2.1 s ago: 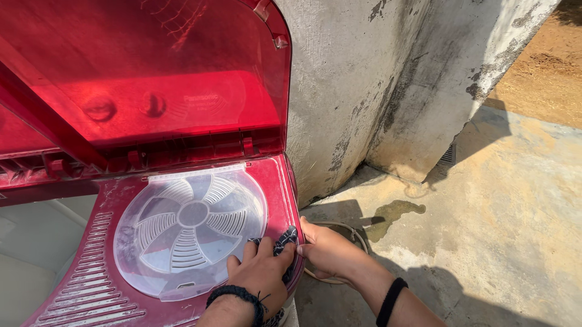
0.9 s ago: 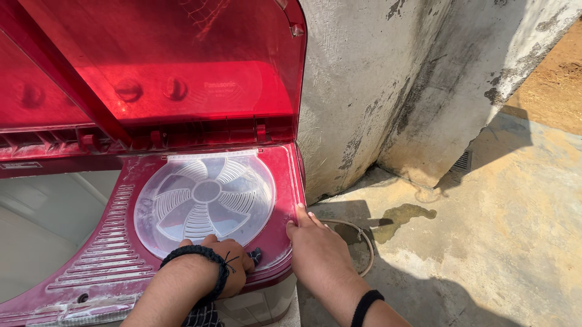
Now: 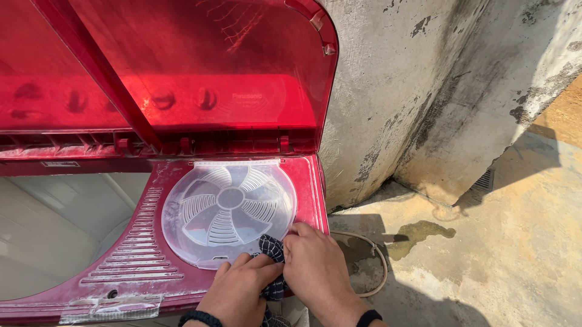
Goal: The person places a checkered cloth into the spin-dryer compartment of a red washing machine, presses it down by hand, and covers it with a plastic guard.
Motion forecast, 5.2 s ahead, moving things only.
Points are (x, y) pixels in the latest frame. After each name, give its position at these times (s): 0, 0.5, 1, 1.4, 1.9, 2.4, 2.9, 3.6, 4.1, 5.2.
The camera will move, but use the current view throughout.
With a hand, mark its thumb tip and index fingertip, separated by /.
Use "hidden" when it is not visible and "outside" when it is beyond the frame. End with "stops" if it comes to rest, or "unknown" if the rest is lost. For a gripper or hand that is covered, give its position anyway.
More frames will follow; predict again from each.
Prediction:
dark checkered cloth: (272, 268) (200, 282) (254, 221) (266, 213) (312, 213) (311, 190) (310, 168) (224, 171) (293, 166) (208, 214)
left hand: (252, 299)/(284, 266) (170, 289)/(203, 277) (251, 269)/(258, 231) (258, 253)/(259, 218) (304, 251)/(310, 217) (311, 229)/(316, 198) (311, 188)/(318, 163) (234, 186)/(222, 168) (298, 191)/(296, 167) (218, 250)/(209, 220)
right hand: (291, 252)/(291, 258) (281, 264)/(268, 268) (279, 245)/(273, 240) (314, 216)/(322, 192) (328, 223)/(322, 216) (326, 215)/(325, 208) (320, 217)/(327, 204) (318, 216)/(327, 204) (309, 211)/(319, 185) (244, 255)/(231, 231)

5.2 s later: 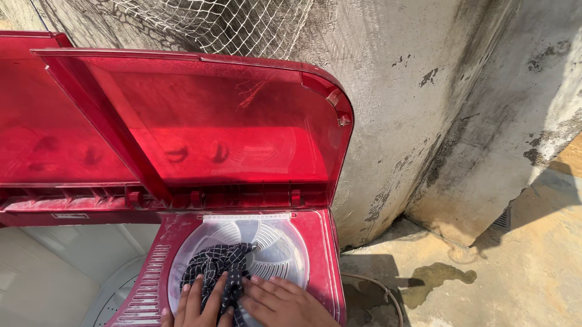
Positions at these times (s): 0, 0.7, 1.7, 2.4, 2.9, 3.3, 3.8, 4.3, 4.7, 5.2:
dark checkered cloth: (218, 268) (171, 242) (173, 270) (176, 192) (184, 162) (179, 151) (195, 133) (170, 160) (173, 170) (194, 179)
round translucent plastic spin guard: (240, 260) (240, 260) (234, 252) (219, 200) (236, 192) (238, 187) (243, 194) (237, 190) stops
left hand: (228, 309)/(219, 274) (183, 269)/(177, 238) (162, 302)/(158, 270) (172, 228)/(170, 202) (178, 182)/(176, 164) (187, 159)/(185, 146) (228, 158)/(238, 142) (183, 169)/(174, 151) (207, 185)/(172, 154) (214, 196)/(180, 157)
right hand: (258, 323)/(244, 295) outside/(192, 316) (192, 318)/(211, 285) (179, 174)/(205, 179) (222, 125)/(250, 133) (251, 153)/(261, 134) (266, 155)/(266, 156) (257, 149)/(266, 151) (262, 155)/(265, 151) (257, 151)/(266, 149)

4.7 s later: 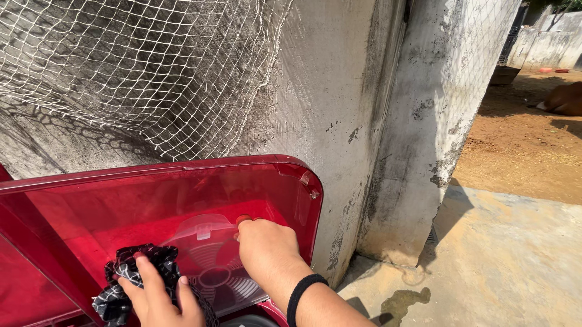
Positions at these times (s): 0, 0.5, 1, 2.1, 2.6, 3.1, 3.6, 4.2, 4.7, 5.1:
dark checkered cloth: (145, 277) (169, 280) (196, 261) (238, 267) (247, 256) (244, 261) (256, 275) (219, 266) (228, 279) (193, 278)
round translucent plastic spin guard: (215, 276) (215, 275) (206, 276) (201, 278) (206, 274) (207, 274) (210, 275) (205, 271) (208, 275) (211, 273)
left hand: (185, 281)/(143, 260) (193, 291)/(152, 261) (225, 285)/(194, 244) (241, 296)/(242, 262) (264, 290)/(272, 246) (253, 281)/(260, 253) (264, 286)/(278, 265) (216, 271)/(219, 253) (215, 304)/(223, 286) (182, 294)/(189, 266)
right hand: (246, 237)/(245, 232) (240, 236)/(246, 229) (250, 234)/(250, 233) (259, 237)/(252, 229) (276, 228)/(264, 227) (274, 231)/(268, 231) (275, 230)/(267, 228) (269, 230)/(266, 231) (276, 229)/(270, 226) (276, 230)/(271, 229)

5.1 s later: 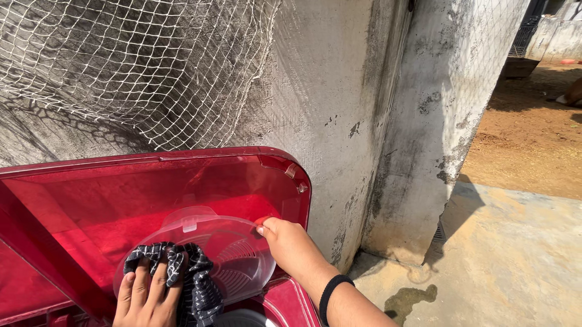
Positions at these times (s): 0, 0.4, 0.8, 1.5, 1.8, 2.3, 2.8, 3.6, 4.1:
dark checkered cloth: (182, 274) (211, 264) (163, 289) (208, 246) (205, 247) (204, 243) (201, 252) (220, 251) (199, 269)
round translucent plastic spin guard: (200, 269) (198, 273) (201, 271) (196, 268) (190, 266) (185, 268) (191, 269) (185, 271) (187, 282)
left hand: (171, 290)/(178, 262) (199, 283)/(212, 249) (150, 287)/(154, 268) (196, 249)/(207, 219) (193, 235)/(198, 222) (185, 244)/(185, 212) (180, 247)/(189, 229) (193, 236)/(209, 208) (175, 240)/(174, 233)
right hand: (264, 228)/(260, 226) (263, 228)/(259, 225) (262, 229)/(260, 226) (260, 233)/(261, 232) (239, 235)/(228, 225) (233, 227)/(230, 232) (225, 223)/(224, 222) (235, 231)/(226, 226) (234, 240)/(230, 238)

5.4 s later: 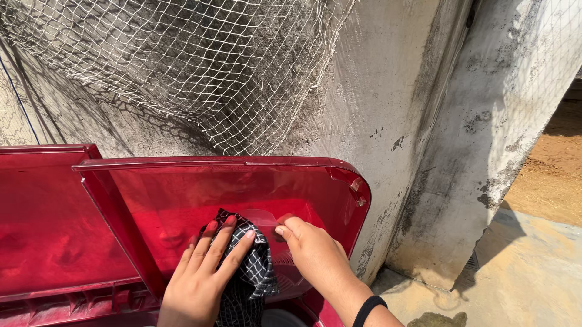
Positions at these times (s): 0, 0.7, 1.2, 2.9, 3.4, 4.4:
dark checkered cloth: (244, 265) (248, 287) (265, 283) outside outside (294, 312)
round translucent plastic spin guard: (259, 259) (250, 265) (243, 266) (253, 259) stops
left hand: (219, 269)/(245, 231) (278, 285)/(227, 297) (267, 298)/(261, 284) outside outside/(229, 319) outside/(296, 325)
right hand: (280, 228)/(283, 229) (283, 225)/(282, 222) (284, 233)/(284, 221) outside/(330, 325) (327, 319)/(326, 309) (344, 309)/(343, 279)

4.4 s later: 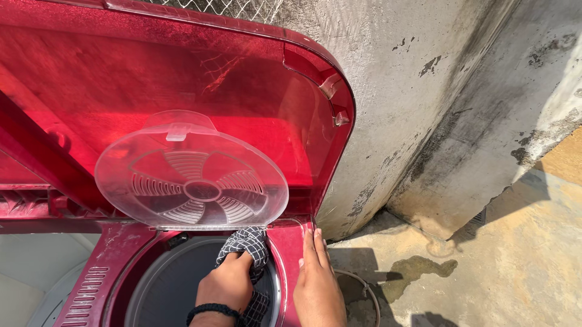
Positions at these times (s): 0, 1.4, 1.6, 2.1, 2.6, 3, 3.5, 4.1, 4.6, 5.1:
dark checkered cloth: (247, 253) (253, 252) (261, 258) (264, 281) (263, 298) (254, 292) (255, 307) outside outside outside
left hand: (244, 272)/(248, 267) (247, 278)/(259, 267) (252, 282)/(267, 268) (246, 305)/(260, 297) (239, 318)/(256, 318) (232, 325)/(250, 317) (233, 318)/(253, 316) outside outside outside
right hand: (304, 260)/(312, 227) (307, 256)/(316, 227) (308, 258)/(316, 228) (304, 276)/(315, 244) (304, 309)/(325, 283) (295, 314)/(316, 284) (295, 324)/(312, 289) outside/(269, 313) outside/(269, 317) outside/(254, 326)

